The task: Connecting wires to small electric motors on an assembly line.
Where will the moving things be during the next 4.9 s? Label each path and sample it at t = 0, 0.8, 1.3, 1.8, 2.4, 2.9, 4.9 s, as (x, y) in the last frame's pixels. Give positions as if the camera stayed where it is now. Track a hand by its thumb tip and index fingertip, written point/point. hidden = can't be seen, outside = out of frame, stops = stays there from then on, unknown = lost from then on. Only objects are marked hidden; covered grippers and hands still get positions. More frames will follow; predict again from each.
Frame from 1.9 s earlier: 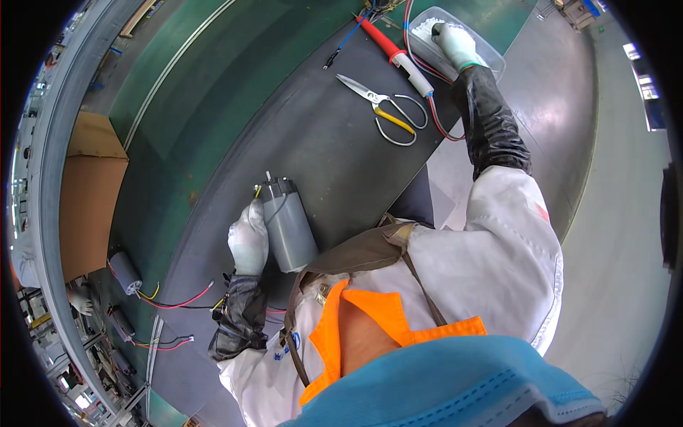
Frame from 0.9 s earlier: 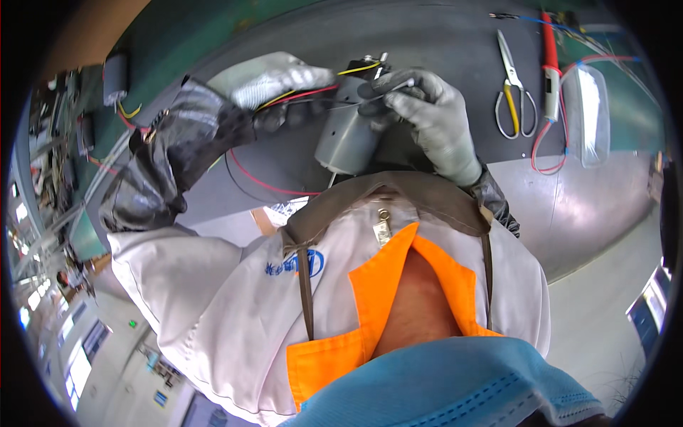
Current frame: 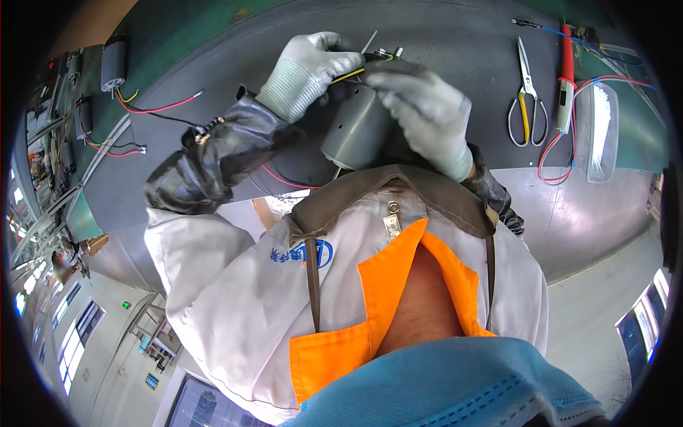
grey cylindrical motor with wires: (359, 123) (377, 127) (388, 126) (389, 128) (379, 126) (375, 123) outside
white cable tie: (368, 44) (407, 62) (428, 73) (447, 53) (444, 72) (484, 60) hidden
yellow-handled scissors: (527, 93) (527, 93) (527, 93) (527, 93) (527, 93) (514, 136) (559, 136)
left hand: (362, 54)/(351, 55) (408, 65)/(410, 57) (392, 79)/(394, 54) (418, 91)/(418, 77) (408, 104)/(412, 91) (450, 69)/(443, 68) outside
right hand: (389, 102)/(375, 85) (421, 62)/(405, 41) (450, 66)/(442, 65) (474, 38)/(460, 33) (446, 29)/(438, 30) (506, 171)/(525, 145) (438, 9)/outside

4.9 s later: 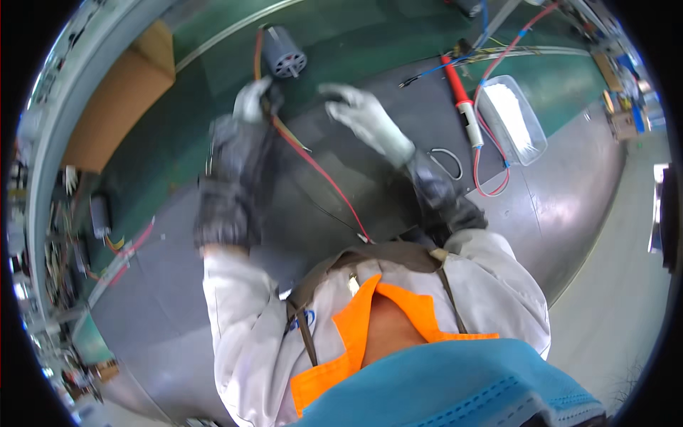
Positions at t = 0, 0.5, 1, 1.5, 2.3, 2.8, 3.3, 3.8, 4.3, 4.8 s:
grey cylindrical motor with wires: (282, 51) (289, 44) hidden hidden hidden (257, 57) stops
blue test lead with clip: (429, 72) (403, 69) (440, 192) (446, 182) (449, 192) (424, 172) (423, 156) (430, 152) (428, 150) (449, 107)
red and grey test probe: (462, 101) (462, 101) (462, 101) (462, 101) (462, 101) (462, 101) (419, 81) (339, 88) (455, 100) (466, 100)
left hand: (264, 79)/(269, 89) (288, 265)/(297, 263) (321, 131)/(341, 134) (336, 129)/(356, 129) (337, 129)/(362, 125) (338, 143)/(355, 135) (327, 145)/(343, 142) (333, 147)/(349, 138) (329, 151)/(347, 144) (199, 199)/(183, 203)
right hand: (328, 111)/(321, 96) (382, 113)/(377, 112) (374, 167)/(361, 125) (382, 154)/(374, 119) (388, 159)/(381, 123) (371, 171)/(360, 124) (434, 105)/(440, 85) (358, 94)/(355, 85) (460, 118)/(465, 101) (447, 121)/(442, 106)

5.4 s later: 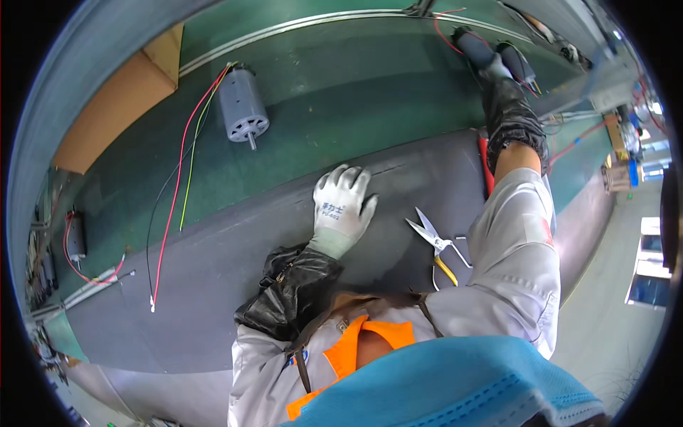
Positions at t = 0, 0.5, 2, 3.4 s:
grey cylindrical motor with wires: (474, 48) (499, 55) (376, 292) (430, 321)
left hand: (370, 198)/(364, 171) (391, 194)/(391, 169) (336, 232)/(326, 258) (357, 264)/(344, 287)
right hand: (478, 54)/(488, 49) (485, 56)/(488, 55) (295, 365)/(286, 349) (549, 179)/(540, 163)

